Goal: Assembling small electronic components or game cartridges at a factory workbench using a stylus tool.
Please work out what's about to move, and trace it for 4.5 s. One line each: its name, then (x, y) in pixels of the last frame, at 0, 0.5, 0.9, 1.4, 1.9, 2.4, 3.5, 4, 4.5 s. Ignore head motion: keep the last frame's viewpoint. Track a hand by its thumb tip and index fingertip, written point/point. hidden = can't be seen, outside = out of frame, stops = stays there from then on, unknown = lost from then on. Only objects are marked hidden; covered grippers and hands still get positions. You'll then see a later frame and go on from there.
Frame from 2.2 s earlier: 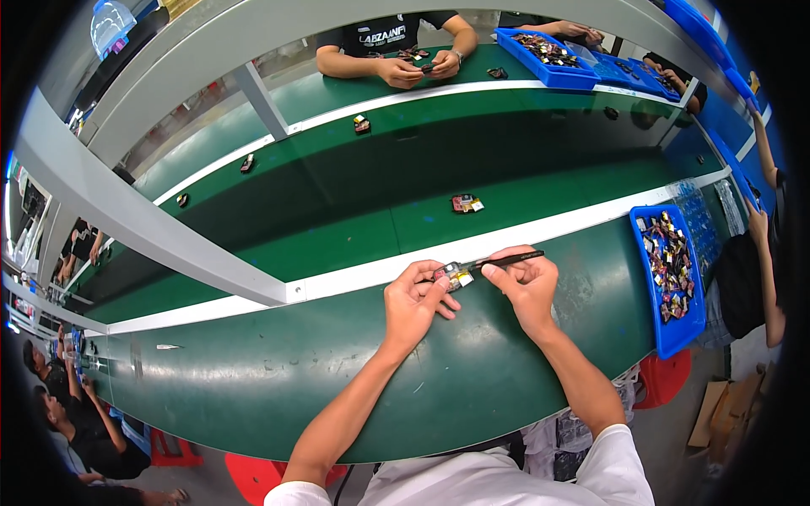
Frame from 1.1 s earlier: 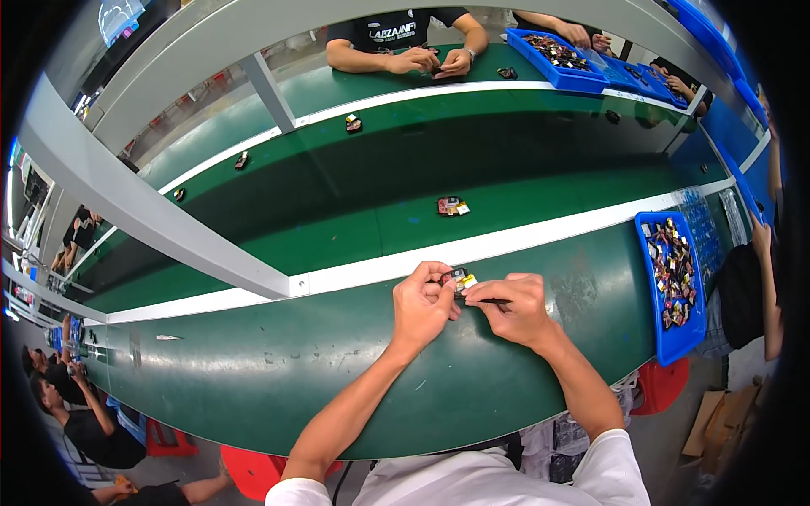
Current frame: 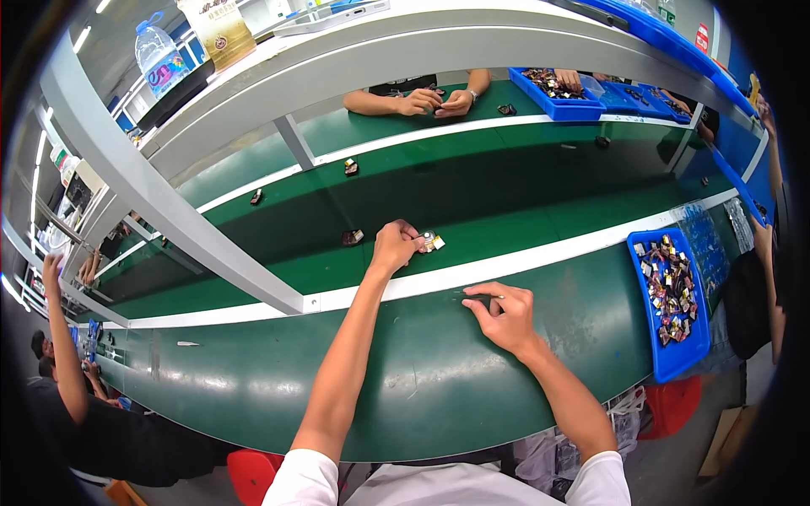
black stylus-like tweezers: (481, 297) (493, 283) (490, 288) (492, 285) (494, 286) (496, 285) (492, 294) (492, 295) (488, 300)
small black electronic module with yellow-taped battery: (428, 242) (435, 278) (424, 272) stops
left hand: (420, 238)/(415, 237) (440, 278)/(440, 277) (444, 283)/(445, 282) (449, 288)/(450, 284) (449, 287)/(452, 277) (446, 287)/(455, 279) stops

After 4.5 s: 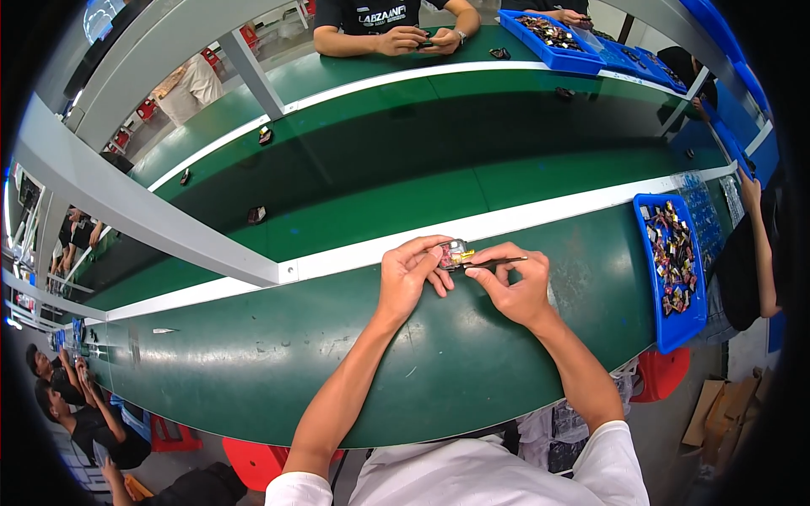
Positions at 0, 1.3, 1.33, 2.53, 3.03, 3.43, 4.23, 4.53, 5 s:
black stylus-like tweezers: (495, 262) (494, 267) (495, 267) (493, 263) (495, 261) (493, 265) (487, 272) (484, 271) (479, 266)
left hand: (438, 248)/(451, 241) (451, 258)/(456, 235) (451, 258)/(455, 234) (443, 257)/(452, 237) (456, 262)/(457, 236) (454, 256)/(456, 238) (447, 249)/(453, 244) (446, 249)/(451, 244) (439, 247)/(443, 242)

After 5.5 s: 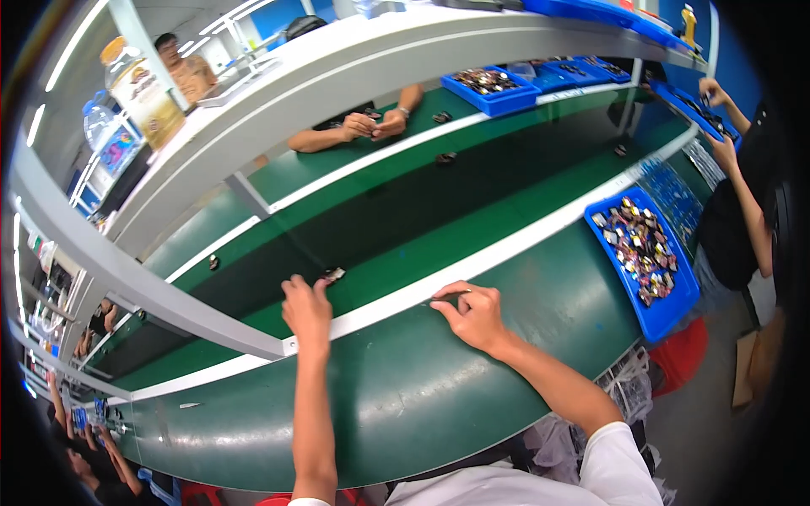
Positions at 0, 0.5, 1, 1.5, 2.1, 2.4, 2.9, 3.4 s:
black stylus-like tweezers: (448, 297) (446, 309) (465, 285) (454, 292) (412, 343) (411, 338) (416, 352) (416, 341)
left hand: (324, 281)/(309, 279) (424, 327)/(423, 322) (425, 327)/(422, 326) (545, 406)/(541, 401) (549, 435)/(545, 429) (546, 438)/(548, 430) (553, 436)/(547, 432) (561, 433)/(550, 431)
right hand: (439, 300)/(442, 297) (434, 319)/(437, 313) (448, 294)/(454, 291) (443, 300)/(449, 297) (407, 340)/(403, 338) (403, 339)/(401, 336) (405, 349)/(400, 348) (410, 343)/(406, 343)

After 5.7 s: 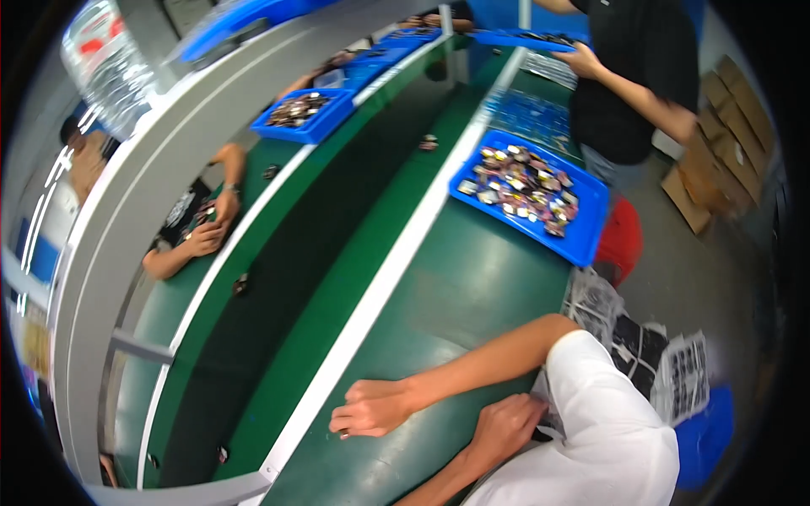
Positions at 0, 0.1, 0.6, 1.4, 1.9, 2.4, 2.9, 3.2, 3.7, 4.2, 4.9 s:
black stylus-like tweezers: (344, 434) (349, 434) (369, 408) (372, 399) (366, 404) (365, 411) (361, 406) (365, 410) (355, 420) (350, 409) (351, 408)
left hand: (541, 408)/(540, 407) (541, 410)/(539, 408) (533, 378)/(521, 380) (532, 383)/(526, 380) (557, 401)/(552, 396) (553, 405)/(550, 402) (547, 406)/(542, 408) (548, 405)/(544, 407) (539, 410)/(540, 406) stops
right hand: (346, 435)/(347, 425) (348, 435)/(350, 427) (356, 413)/(349, 414) (360, 403)/(353, 405) (362, 410)/(354, 410) (361, 416)/(362, 414) (354, 418)/(359, 411) (354, 419)/(357, 413) (352, 422)/(351, 418) stops

